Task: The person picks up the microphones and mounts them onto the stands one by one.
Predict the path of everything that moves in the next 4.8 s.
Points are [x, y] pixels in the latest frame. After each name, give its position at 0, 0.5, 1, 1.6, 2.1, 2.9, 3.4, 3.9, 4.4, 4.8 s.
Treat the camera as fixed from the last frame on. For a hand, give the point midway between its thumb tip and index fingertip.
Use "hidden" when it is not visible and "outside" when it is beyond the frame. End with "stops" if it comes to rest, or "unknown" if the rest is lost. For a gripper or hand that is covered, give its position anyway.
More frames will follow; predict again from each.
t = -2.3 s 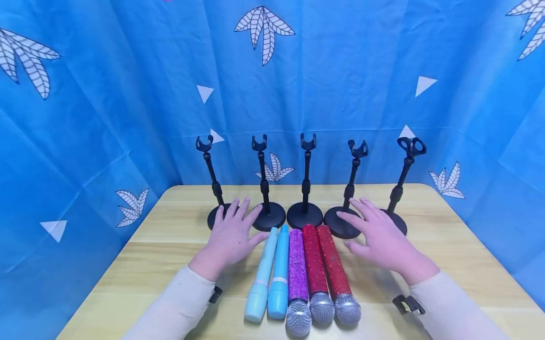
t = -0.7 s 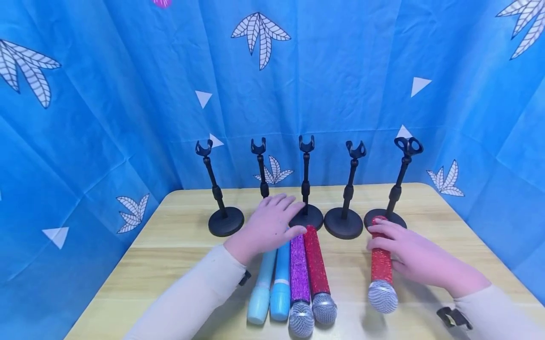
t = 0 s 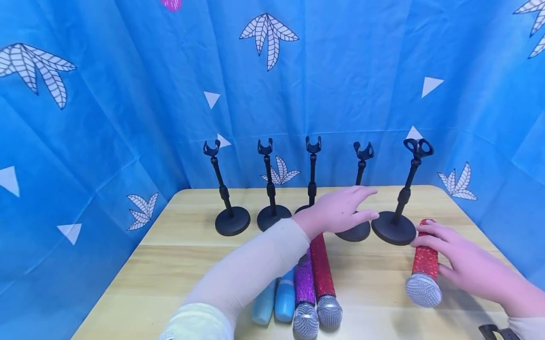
red glitter microphone: [425, 263] [431, 263] [441, 258] [445, 258] [441, 252] [426, 211] [413, 172] [407, 154] [384, 160] [384, 165]
black microphone stand with looped clip: [404, 195] [404, 195] [404, 195] [404, 197] [405, 206] [382, 232] [369, 241] [364, 243] stops
left hand: [376, 203] [393, 183] [412, 173] [415, 173] [417, 193] [393, 220] [380, 229] [373, 233] stops
right hand: [420, 258] [428, 259] [437, 255] [438, 254] [430, 248] [409, 217] [391, 179] [385, 159] [368, 162] [360, 185]

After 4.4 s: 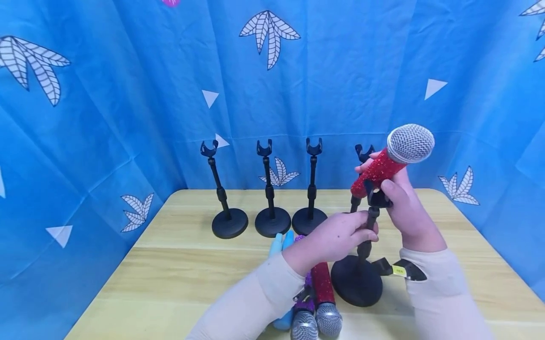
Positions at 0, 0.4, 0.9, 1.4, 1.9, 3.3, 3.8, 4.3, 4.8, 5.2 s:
red glitter microphone: [387, 163] [387, 168] [389, 171] [385, 185] [383, 195] stops
left hand: [374, 237] [376, 236] [377, 237] [380, 235] [376, 239] [375, 234] [374, 234] [370, 244] [370, 248] [373, 244]
right hand: [371, 165] [362, 189] [361, 195] [363, 194] [368, 193] [377, 202] [365, 261] [359, 277] stops

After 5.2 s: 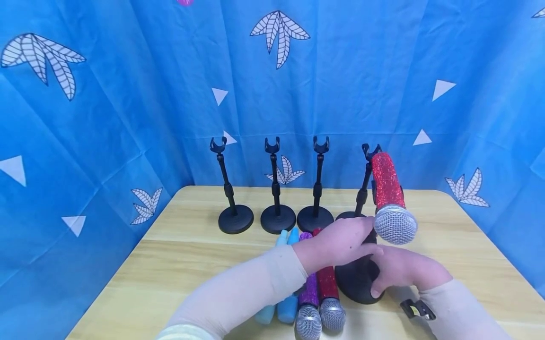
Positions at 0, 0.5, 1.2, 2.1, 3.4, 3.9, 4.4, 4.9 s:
red glitter microphone: [390, 194] [387, 200] [387, 204] [382, 216] stops

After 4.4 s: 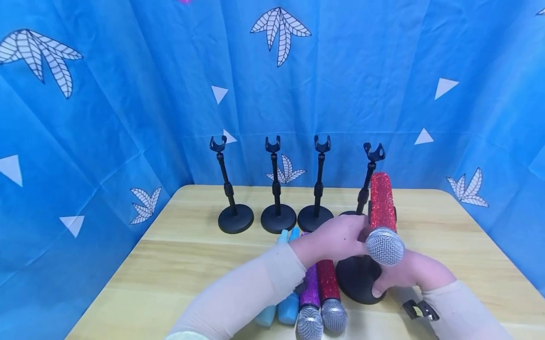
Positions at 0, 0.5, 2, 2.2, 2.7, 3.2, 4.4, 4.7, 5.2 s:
red glitter microphone: [383, 214] [384, 214] [424, 199] [433, 194] [435, 178] [425, 168] stops
red glitter microphone: [329, 280] [329, 280] [329, 280] [329, 280] [329, 280] [329, 280] [329, 280] [329, 280] [332, 292]
black microphone stand with looped clip: [367, 260] [367, 260] [406, 232] [414, 226] [419, 207] [411, 197] stops
left hand: [374, 244] [370, 246] [379, 285] [385, 280] [400, 261] [398, 246] [355, 217] [325, 212] [301, 214]
right hand: [368, 269] [367, 271] [397, 274] [402, 265] [407, 245] [402, 231] [361, 243] [336, 250] [317, 266]

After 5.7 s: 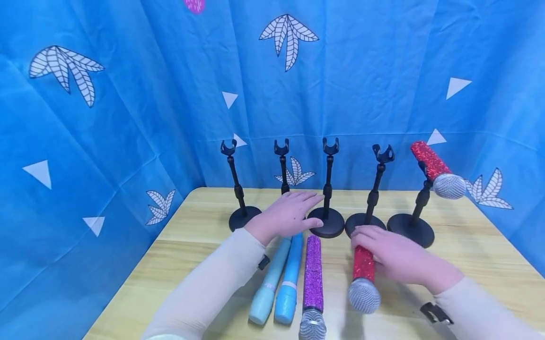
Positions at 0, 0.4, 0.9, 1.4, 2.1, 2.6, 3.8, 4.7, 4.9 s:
red glitter microphone: [364, 269] [400, 237] [410, 221] [414, 217] [398, 192] [385, 150] [363, 154] [353, 155] [354, 157]
black microphone stand: [373, 197] [373, 197] [372, 198] [372, 207] [353, 229] [345, 239] stops
left hand: [322, 209] [357, 195] [381, 176] [380, 195] [361, 219] [354, 230] stops
right hand: [356, 258] [391, 237] [398, 231] [398, 231] [373, 203] [367, 164] [356, 162] [345, 181] [344, 181]

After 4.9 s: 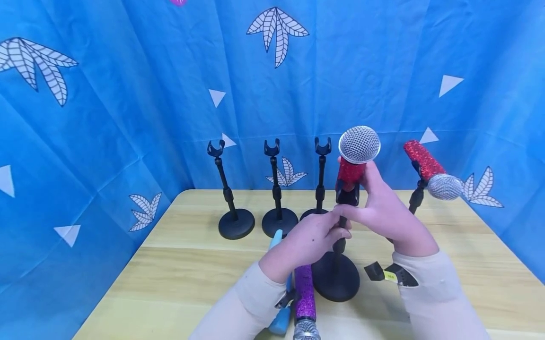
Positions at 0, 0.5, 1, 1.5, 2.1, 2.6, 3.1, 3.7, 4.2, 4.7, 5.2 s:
red glitter microphone: [353, 166] [352, 165] [354, 171] [355, 175] [354, 187] [353, 192] [352, 200] stops
right hand: [338, 183] [337, 189] [339, 189] [338, 192] [338, 190] [344, 192] [340, 198] [335, 205] [336, 203] [356, 199] [343, 266]

